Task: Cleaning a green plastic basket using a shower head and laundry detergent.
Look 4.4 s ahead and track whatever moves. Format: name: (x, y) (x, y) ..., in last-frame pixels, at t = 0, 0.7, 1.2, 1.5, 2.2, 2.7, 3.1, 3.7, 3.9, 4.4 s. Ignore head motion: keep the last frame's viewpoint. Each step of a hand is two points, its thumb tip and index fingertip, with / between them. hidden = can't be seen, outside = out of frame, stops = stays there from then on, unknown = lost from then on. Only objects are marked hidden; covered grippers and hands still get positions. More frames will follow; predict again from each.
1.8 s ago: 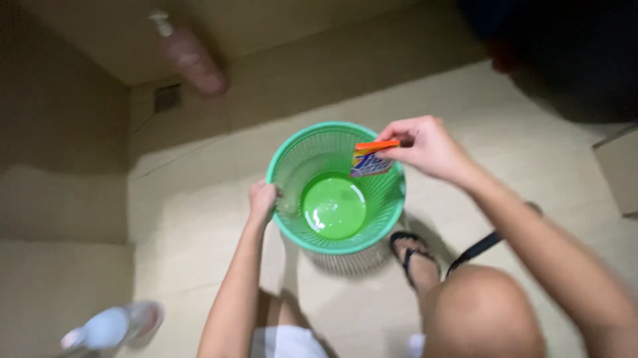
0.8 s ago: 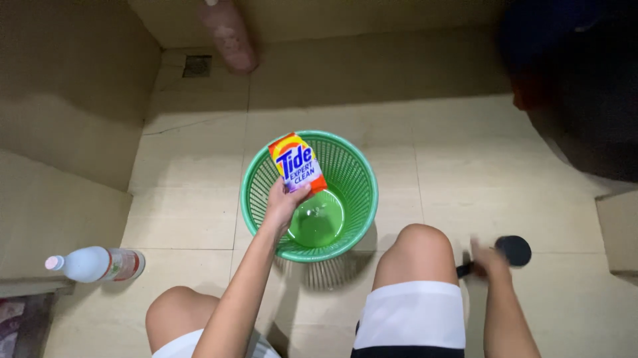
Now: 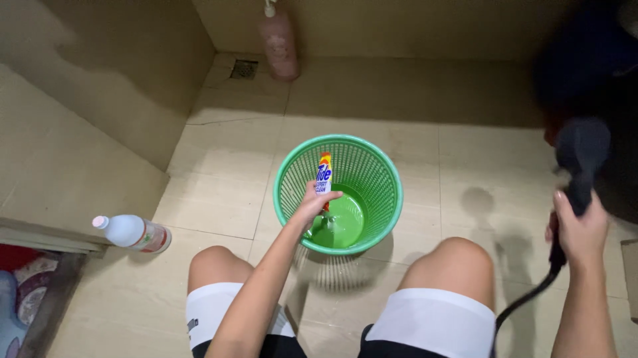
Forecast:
orange Tide detergent sachet: (324, 177) (344, 189) (342, 198) (345, 195) (343, 189) (342, 192) (339, 185) (346, 193) stops
black shower head with hose: (582, 159) (348, 175) (334, 186) (336, 182) (354, 175) (355, 172) (350, 173) (345, 174) (347, 173) (350, 170)
left hand: (340, 193)/(322, 182) (345, 197)/(340, 196) (348, 202)/(347, 192) (347, 200)/(345, 195) (344, 192)/(343, 194) (345, 195)/(343, 195) (341, 190)/(340, 192) (346, 197)/(348, 190) (349, 197)/(349, 192) (350, 198)/(344, 196)
right hand: (555, 195)/(559, 205) (391, 203)/(399, 209) (377, 210)/(389, 215) (381, 208)/(393, 215) (388, 205)/(396, 201) (385, 204)/(391, 200) (394, 198)/(387, 210) (399, 198)/(397, 215) stops

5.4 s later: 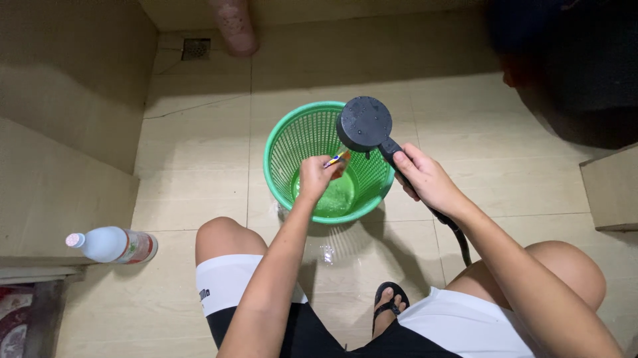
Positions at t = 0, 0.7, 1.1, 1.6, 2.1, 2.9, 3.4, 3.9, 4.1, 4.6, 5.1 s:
orange Tide detergent sachet: (338, 162) (343, 162) (344, 165) (345, 162) (339, 159) (338, 159) (323, 126) (316, 120) (319, 121) (322, 131) (309, 129)
black shower head with hose: (369, 128) (370, 129) (370, 129) (368, 129) (367, 130) (368, 133) (394, 106) (391, 108) (391, 108) (386, 113) (381, 120)
left hand: (342, 163)/(336, 167) (337, 162)/(338, 162) (339, 158)/(338, 160) (337, 161)/(340, 153) (340, 160)/(336, 156) (343, 158)/(333, 160) (313, 119)/(327, 119) (325, 131)/(322, 117) (331, 145)/(325, 130) (329, 150)/(326, 143) (309, 145)/(299, 146)
right hand: (397, 152)/(397, 169) (398, 154)/(398, 170) (396, 154)/(397, 170) (395, 154)/(395, 170) (393, 156)/(392, 170) (396, 158)/(395, 172) (427, 134)/(412, 145) (423, 136)/(411, 150) (422, 137)/(411, 151) (419, 139)/(404, 151) (409, 143)/(410, 162)

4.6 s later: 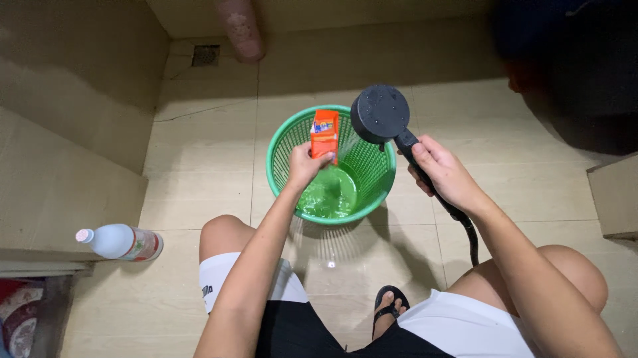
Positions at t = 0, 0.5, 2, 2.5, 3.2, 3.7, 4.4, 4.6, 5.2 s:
green plastic basket: (332, 167) (332, 167) (307, 166) (302, 134) (322, 107) (325, 104) (312, 146) (312, 153) (313, 166)
orange Tide detergent sachet: (325, 136) (312, 134) (336, 116) (319, 103) (406, 143) (420, 143) (328, 99) (253, 111) (249, 152)
black shower head with hose: (385, 118) (373, 125) (382, 170) (405, 138) (396, 173) (400, 171) (381, 137) (411, 117) (406, 138)
left hand: (331, 154)/(328, 147) (312, 149)/(302, 150) (309, 132)/(314, 129) (286, 114)/(288, 117) (365, 132)/(366, 131) (378, 139)/(377, 140) (304, 125)/(310, 117) (273, 128)/(266, 127) (265, 164)/(258, 165)
right hand: (416, 143)/(402, 156) (407, 148)/(408, 166) (401, 155)/(391, 168) (382, 156)/(392, 152) (375, 170)/(375, 151) (377, 173)/(371, 154) (380, 170)/(378, 149) (397, 150)/(405, 133) (409, 152)/(404, 155)

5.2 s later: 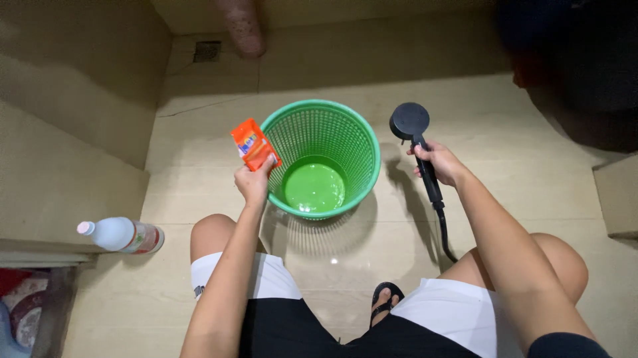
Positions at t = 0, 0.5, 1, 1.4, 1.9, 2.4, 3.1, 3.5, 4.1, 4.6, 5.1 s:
green plastic basket: (318, 160) (305, 163) stops
orange Tide detergent sachet: (255, 145) (304, 146) (313, 145) (337, 138) (324, 136) (314, 139) (310, 157) (307, 156) (306, 154) (307, 142) (314, 123)
black shower head with hose: (412, 127) (398, 185) (375, 182) stops
left hand: (271, 157)/(264, 159) (305, 166)/(301, 160) (321, 161)/(321, 156) (343, 155)/(339, 146) (271, 172)/(274, 164) (266, 178)/(269, 164) (266, 179)/(269, 165) (267, 179)/(269, 164) (267, 177)/(269, 162) (264, 175)/(266, 160) (255, 138)/(259, 118)
right hand: (416, 146)/(411, 149) (394, 211)/(397, 209) (393, 143)/(398, 146) (346, 142)/(338, 137) (335, 150)/(333, 124) (332, 138)/(326, 130) (321, 152)/(326, 148) (317, 155)/(325, 148) (317, 152)/(320, 146) (319, 147)/(316, 139) (320, 127)/(314, 113)

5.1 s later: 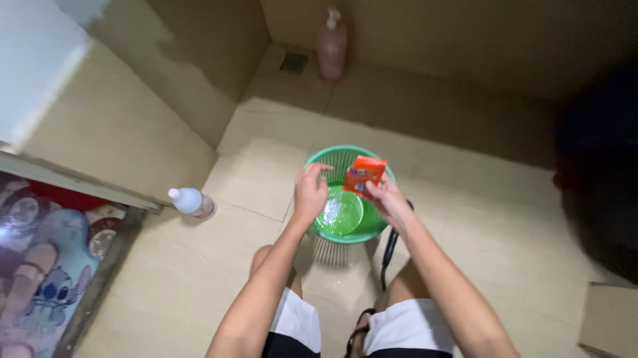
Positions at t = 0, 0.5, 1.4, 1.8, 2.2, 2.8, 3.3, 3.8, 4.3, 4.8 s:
orange Tide detergent sachet: (364, 176) (422, 63) outside outside outside outside outside outside outside outside
left hand: (320, 180)/(327, 167) (356, 112)/(349, 102) outside outside outside outside outside outside outside (265, 48)/(250, 76)
right hand: (367, 182)/(366, 168) (412, 103)/(395, 90) outside outside outside outside unknown

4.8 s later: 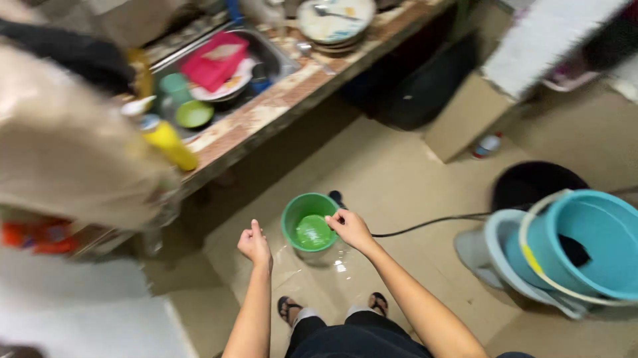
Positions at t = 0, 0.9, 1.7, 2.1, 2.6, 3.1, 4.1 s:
left hand: (254, 221)/(260, 234) (433, 172)/(430, 180) (529, 134)/(519, 140) (576, 137)/(570, 143) (594, 148)/(588, 152) (588, 153)/(581, 157) (549, 117)/(546, 123)
right hand: (327, 221)/(335, 226) (489, 216)/(485, 217) (535, 181)/(531, 181) (572, 168)/(567, 169) (590, 168)/(584, 171) (586, 170)/(578, 173) (554, 139)/(549, 141)

